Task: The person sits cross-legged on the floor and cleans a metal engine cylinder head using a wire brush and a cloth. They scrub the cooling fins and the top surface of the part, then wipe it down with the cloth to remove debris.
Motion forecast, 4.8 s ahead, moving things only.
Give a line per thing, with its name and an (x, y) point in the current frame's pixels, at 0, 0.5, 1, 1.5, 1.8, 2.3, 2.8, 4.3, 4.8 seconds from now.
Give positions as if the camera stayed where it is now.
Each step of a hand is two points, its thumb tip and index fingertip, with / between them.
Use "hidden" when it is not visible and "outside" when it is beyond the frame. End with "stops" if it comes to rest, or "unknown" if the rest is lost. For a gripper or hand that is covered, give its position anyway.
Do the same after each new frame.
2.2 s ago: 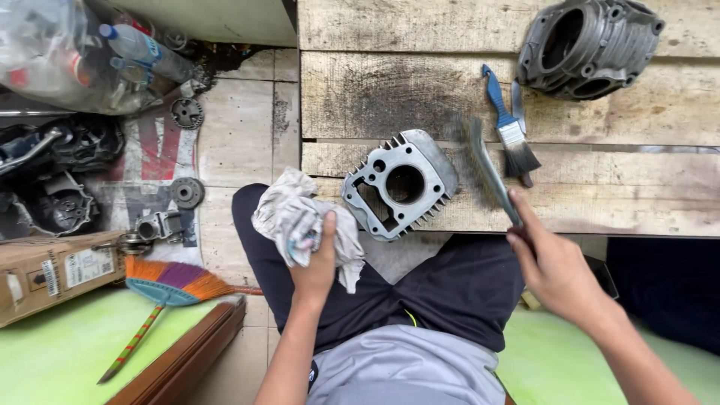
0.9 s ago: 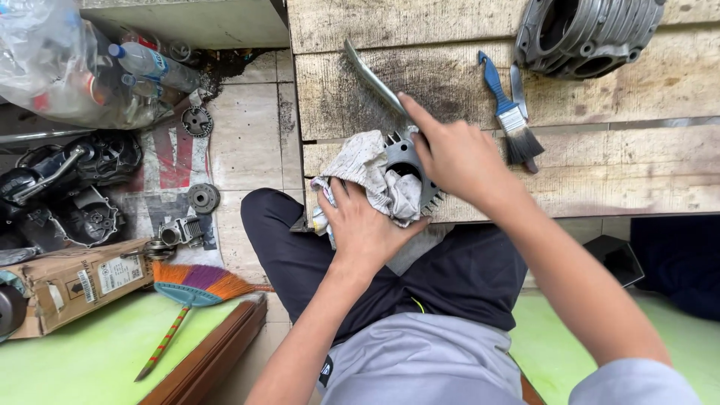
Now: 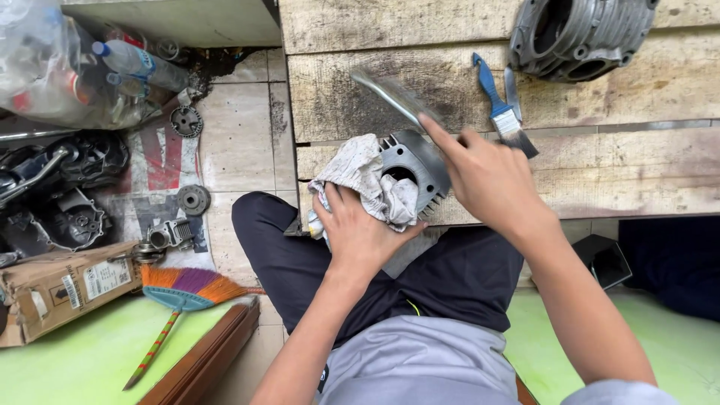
white cloth rag: (364, 180) (366, 180) (366, 184) (370, 183) (334, 203) (319, 238) (283, 247) (381, 225) (377, 227)
wire brush with red handle: (403, 107) (426, 166) (435, 188) (414, 159) (443, 166) (318, 192) (328, 234) (412, 250) (408, 251)
paintbrush with blue handle: (503, 115) (503, 115) (503, 115) (503, 115) (503, 115) (503, 115) (503, 115) (477, 57) (438, 44)
left hand: (432, 230)/(355, 176) (433, 232)/(358, 177) (433, 233)/(356, 175) (434, 234)/(361, 175) (378, 217)/(330, 191) (304, 211)/(304, 201) (252, 232)/(254, 216) (387, 213)/(382, 205) (386, 211)/(379, 202)
right hand: (447, 157)/(423, 127) (435, 218)/(434, 177) (454, 246)/(449, 208) (435, 210)/(427, 170) (457, 236)/(482, 195) (378, 281)/(384, 247) (381, 295)/(402, 277) (470, 66)/(469, 57) (457, 62)/(446, 47)

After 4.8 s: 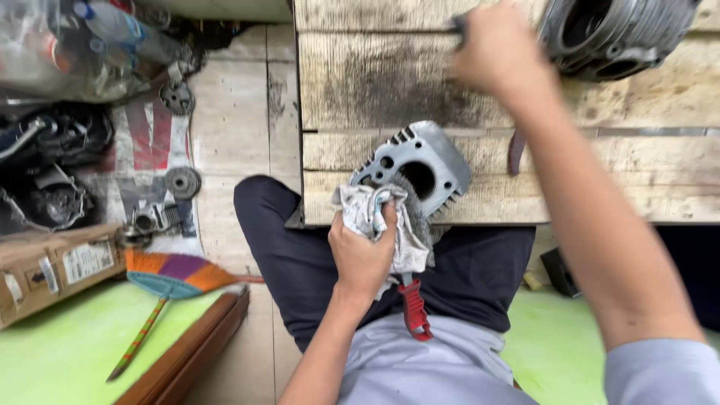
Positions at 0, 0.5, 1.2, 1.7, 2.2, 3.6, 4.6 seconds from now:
white cloth rag: (380, 223) (380, 220) (382, 219) (383, 221) (389, 225) (378, 237) (391, 238)
wire brush with red handle: (412, 250) (412, 247) (414, 243) (416, 246) (423, 266) (414, 268) (427, 268)
paintbrush with blue handle: (459, 27) (353, 16) (294, 52) (333, 32) (363, 31) (444, 57) (293, 29)
left hand: (391, 206)/(383, 196) (391, 206)/(383, 200) (393, 208)/(387, 203) (394, 207)/(386, 205) (400, 209)/(384, 208) (387, 225)/(390, 223) (394, 228)/(396, 226)
right hand: (474, 49)/(463, 31) outside/(366, 5) (309, 43)/(307, 50) (345, 35)/(341, 36) (356, 42)/(348, 37) (435, 59)/(438, 64) (311, 71)/(301, 76)

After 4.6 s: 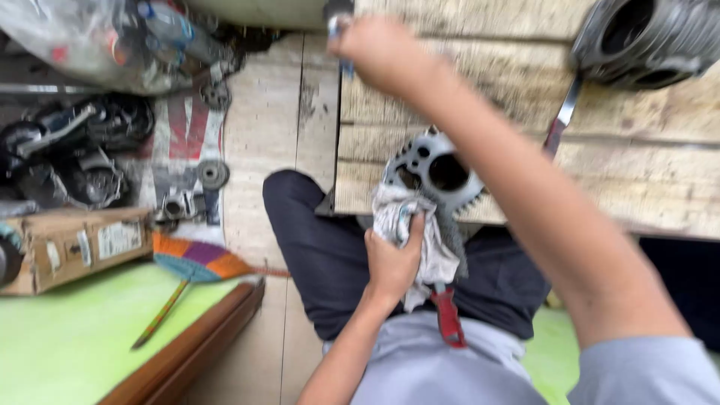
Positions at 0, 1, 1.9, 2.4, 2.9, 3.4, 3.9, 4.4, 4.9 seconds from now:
silver finned engine cylinder block: (441, 171) (441, 171) (441, 171) (457, 162) (448, 157) (455, 166) (456, 171) (442, 170) (442, 170)
white cloth rag: (414, 231) (423, 247) (461, 263) (414, 155) (409, 157) (412, 158) (408, 159) (274, 188) (330, 261)
wire brush with red handle: (448, 261) (463, 270) (473, 219) (511, 182) (443, 85) (493, 181) (465, 123) (507, 171) (479, 132)
paintbrush with blue handle: (340, 32) (505, 87) stops
left hand: (419, 220)/(419, 220) (434, 239)/(432, 227) (471, 262)/(476, 246) (451, 186)/(415, 143) (445, 189)/(414, 143) (445, 190)/(414, 148) (448, 189)/(401, 156) (292, 198)/(279, 174) (322, 248)/(322, 230)
right hand: (351, 71)/(341, 75) (568, 143)/(534, 124) (489, 293)/(507, 251) (538, 249)/(544, 203) (477, 160)/(477, 99) (530, 250)/(532, 203) (496, 173)/(485, 131) (525, 222)/(520, 182) (507, 189)/(498, 142)

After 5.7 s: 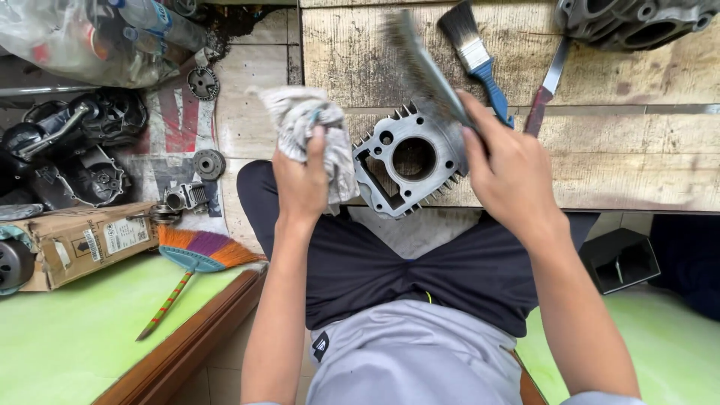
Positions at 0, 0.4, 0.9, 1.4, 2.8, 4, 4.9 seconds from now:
silver finned engine cylinder block: (408, 160) (413, 160) (411, 161) (411, 161) (428, 152) (428, 154) (420, 141)
white cloth rag: (313, 133) (334, 158) (337, 217) (359, 220) (386, 117) (383, 121) (310, 107)
wire brush with red handle: (433, 79) (498, 181) (495, 147) (486, 192) (504, 110) (496, 197) (538, 161)
left hand: (316, 132)/(331, 138) (343, 154)/(344, 146) (317, 208)/(324, 191) (355, 221)/(363, 208) (408, 148)/(368, 110) (407, 151)/(373, 114) (309, 93)/(317, 90)
right hand: (473, 133)/(466, 87) (494, 220)/(505, 186) (501, 190)/(499, 160) (490, 229)/(489, 203) (516, 185)/(528, 133) (523, 256)/(523, 202) (494, 209)/(503, 196)

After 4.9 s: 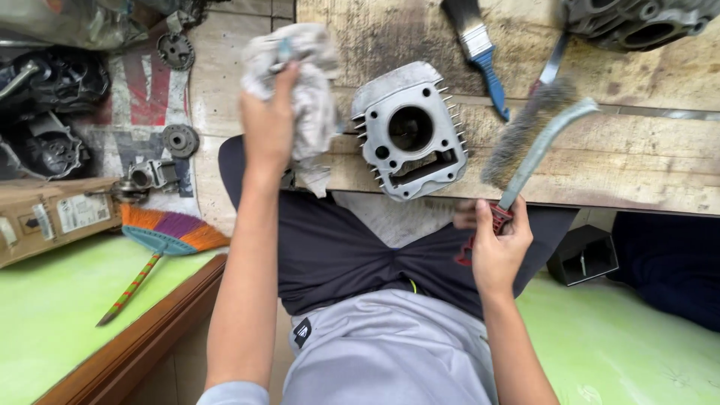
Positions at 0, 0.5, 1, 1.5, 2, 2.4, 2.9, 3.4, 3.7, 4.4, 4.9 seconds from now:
white cloth rag: (295, 88) (354, 98) (325, 109) (329, 228) (356, 101) (310, 184) (330, 183) (321, 146) (365, 107) (356, 108) (358, 114)
wire brush with red handle: (526, 158) (517, 165) (533, 165) (565, 127) (527, 176) (548, 88) (521, 97) (498, 187) (466, 219) (467, 85) (477, 145)
left hand: (294, 71)/(304, 69) (356, 87)/(363, 107) (320, 95)/(325, 90) (324, 219)/(321, 201) (365, 103)/(364, 95) (311, 167)/(305, 156) (339, 179)/(333, 166) (345, 158)/(311, 128) (393, 140)/(354, 96) (394, 137)/(349, 101) (390, 145)/(348, 110)
right hand: (480, 204)/(490, 192) (468, 202)/(478, 186) (480, 209)/(491, 195) (503, 172)/(518, 159) (468, 204)/(486, 195) (495, 126)/(514, 105) (475, 142)/(497, 122) (475, 234)/(515, 197) (460, 276)/(485, 230) (463, 156)/(484, 103) (459, 200)/(488, 156)

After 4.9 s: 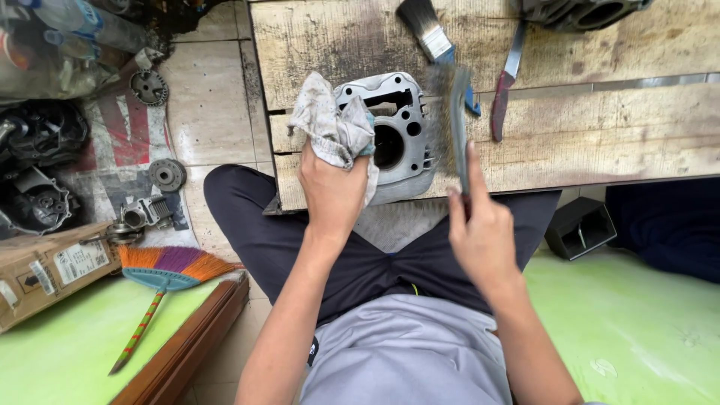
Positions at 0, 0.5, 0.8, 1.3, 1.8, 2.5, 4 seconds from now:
silver finned engine cylinder block: (390, 137) (386, 133) (388, 135) (388, 133) (387, 133) (386, 140) (332, 142)
white cloth rag: (335, 124) (331, 125) (337, 129) (331, 127) (333, 126) (333, 131) (273, 142)
wire brush with red handle: (456, 137) (442, 200) (436, 72) (463, 188) (430, 60) (424, 69) (460, 126)
left hand: (372, 149)/(325, 121) (364, 148)/(344, 131) (364, 149)/(351, 137) (362, 148)/(349, 135) (361, 148)/(348, 136) (359, 154)/(350, 141) (301, 144)/(295, 142)
right hand: (448, 194)/(468, 146) (451, 254)/(464, 206) (445, 142)/(457, 81) (469, 245)/(483, 198) (449, 133)/(454, 70) (440, 138)/(449, 75) (431, 175)/(439, 160)

